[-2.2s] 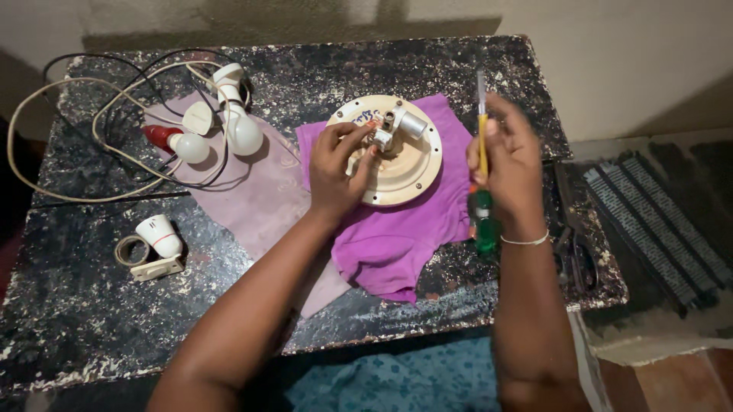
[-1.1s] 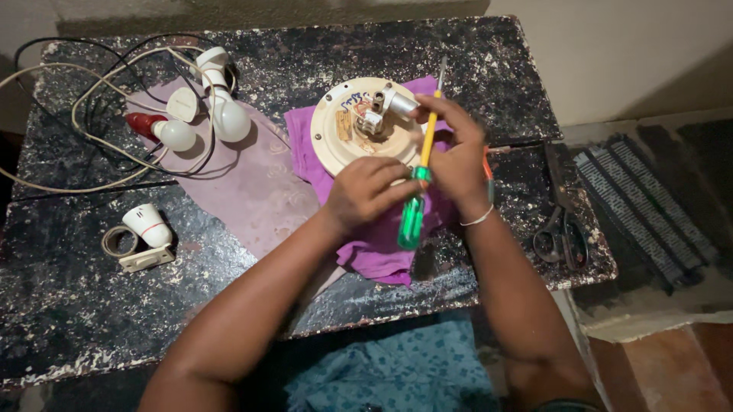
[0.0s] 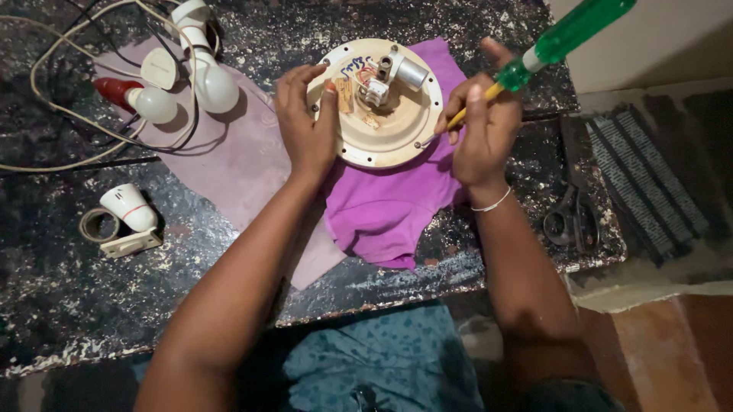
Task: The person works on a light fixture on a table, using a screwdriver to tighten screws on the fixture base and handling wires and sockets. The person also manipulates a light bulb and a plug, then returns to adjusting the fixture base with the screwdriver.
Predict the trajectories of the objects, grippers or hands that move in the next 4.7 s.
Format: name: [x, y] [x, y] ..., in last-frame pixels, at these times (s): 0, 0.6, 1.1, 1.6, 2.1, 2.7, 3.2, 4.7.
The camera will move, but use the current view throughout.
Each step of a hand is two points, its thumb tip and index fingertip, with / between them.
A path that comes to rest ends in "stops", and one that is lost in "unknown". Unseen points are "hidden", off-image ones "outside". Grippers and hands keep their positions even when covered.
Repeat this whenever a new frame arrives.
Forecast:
green-handled screwdriver with yellow shaft: [510, 79] [510, 69] [501, 63] [504, 75] [495, 75] [492, 78] stops
right hand: [480, 86]/[487, 48] [457, 89]/[474, 54] [473, 84]/[564, 37] [464, 85]/[546, 47] [460, 87]/[534, 47] [454, 94]/[521, 57] stops

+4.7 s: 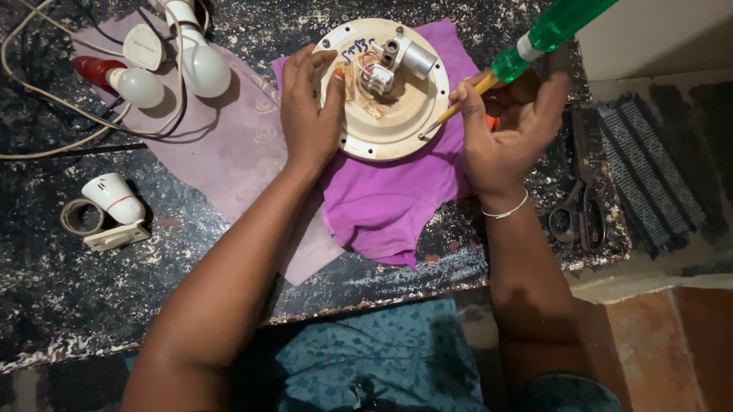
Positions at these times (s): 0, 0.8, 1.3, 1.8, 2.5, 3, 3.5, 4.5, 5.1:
green-handled screwdriver with yellow shaft: [505, 68] [483, 73] [520, 89] [496, 118] [521, 98] [503, 82] [559, 90] [521, 87] [557, 95]
right hand: [463, 83]/[540, 44] [445, 91]/[465, 74] [490, 96]/[476, 91] [520, 139]/[463, 135] [550, 112]/[481, 125] [508, 88]/[522, 32] [583, 93]/[582, 60] [484, 77]/[509, 61] [537, 86]/[567, 46]

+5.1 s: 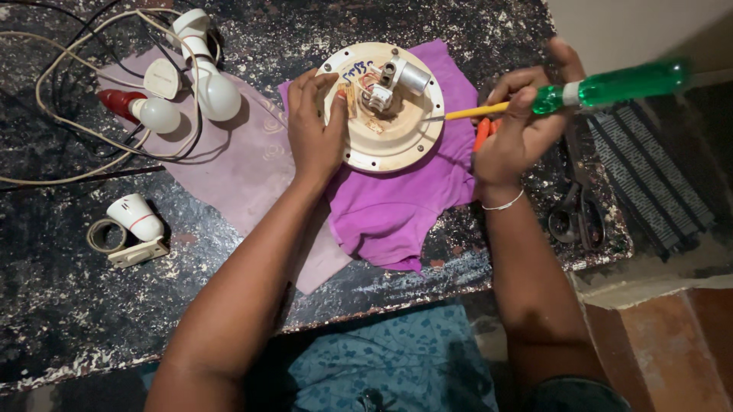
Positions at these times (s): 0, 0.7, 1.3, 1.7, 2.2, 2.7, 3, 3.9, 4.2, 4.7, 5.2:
green-handled screwdriver with yellow shaft: [544, 101] [536, 107] [518, 112] [514, 97] [489, 88] [488, 89] [506, 103] [538, 81] [534, 81] [539, 78] [520, 87]
left hand: [340, 95]/[334, 80] [341, 95]/[334, 79] [340, 95]/[335, 79] [341, 95]/[335, 79] [341, 97]/[334, 80] [338, 95]/[331, 79] [337, 95]/[330, 78] [421, 165]/[373, 75] [402, 180]/[383, 68] [352, 174]/[329, 63] [320, 104]/[310, 71]
right hand: [525, 93]/[550, 55] [517, 107]/[531, 74] [509, 122]/[508, 82] [506, 111]/[521, 58] [462, 102]/[476, 77] [461, 99]/[480, 73] [482, 102]/[505, 71] [513, 82]/[554, 60] [512, 80]/[549, 61] [514, 77]/[555, 60] [496, 86]/[537, 61]

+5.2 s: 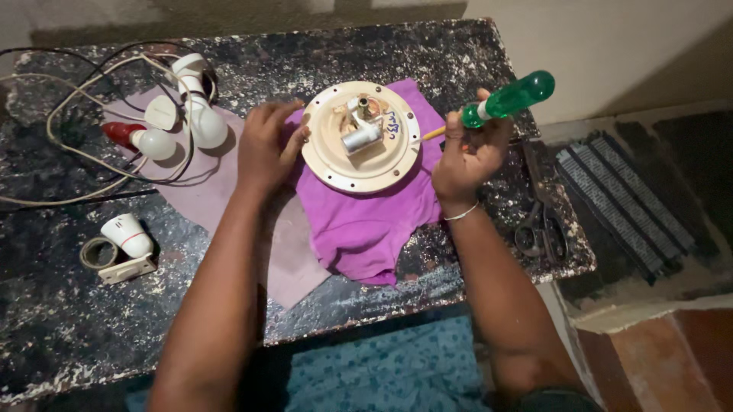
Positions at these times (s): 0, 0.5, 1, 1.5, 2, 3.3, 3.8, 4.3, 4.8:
green-handled screwdriver with yellow shaft: [474, 116] [467, 128] [457, 134] [450, 123] [439, 127] [468, 140] [489, 123] [492, 124] [495, 135]
left hand: [307, 134]/[297, 106] [308, 124]/[311, 116] stops
right hand: [455, 115]/[486, 94] [446, 129]/[473, 109] [436, 135]/[460, 114] [429, 127]/[443, 106] [418, 135]/[425, 111] [493, 145]/[456, 146] [523, 123]/[478, 118] [511, 128]/[495, 107] [521, 138]/[491, 119]

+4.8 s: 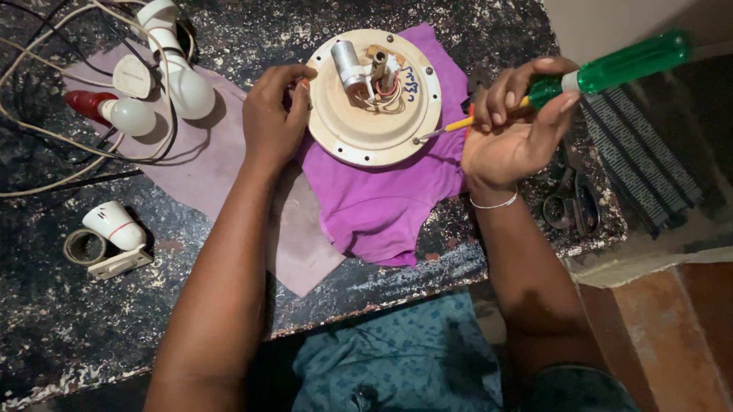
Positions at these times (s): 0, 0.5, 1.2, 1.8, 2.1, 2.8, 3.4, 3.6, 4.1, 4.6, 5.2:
green-handled screwdriver with yellow shaft: [543, 94] [530, 82] [518, 68] [403, 71] [475, 66] [509, 69] [509, 64] [501, 60] [499, 53] [489, 51] [491, 43]
right hand: [579, 99]/[540, 73] [555, 86]/[511, 69] [531, 64]/[504, 71] [431, 67]/[390, 89] [503, 68]/[449, 73] [555, 63]/[492, 69] [553, 60]/[491, 67] [544, 53]/[482, 60] [534, 42]/[503, 33] [518, 39]/[491, 28] [481, 43]/[477, 22]

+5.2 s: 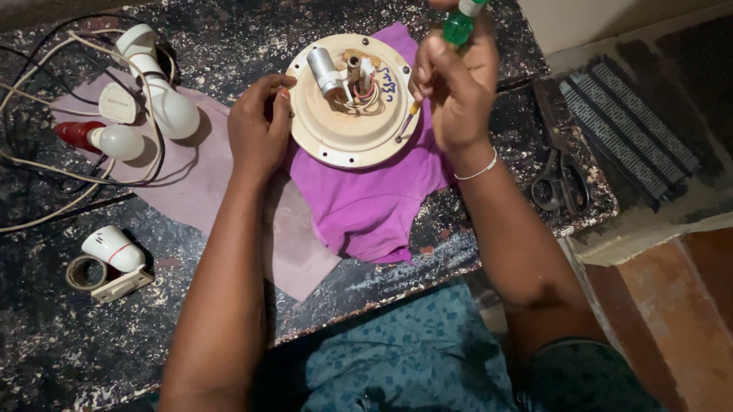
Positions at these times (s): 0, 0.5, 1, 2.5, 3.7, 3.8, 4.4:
green-handled screwdriver with yellow shaft: [455, 34] [458, 50] [451, 42] [453, 55] stops
right hand: [444, 36]/[438, 15] [484, 38]/[434, 40] [449, 42]/outside [442, 51]/[520, 1] [444, 54]/[514, 8] [443, 55]/[514, 8] [448, 53]/[521, 8]

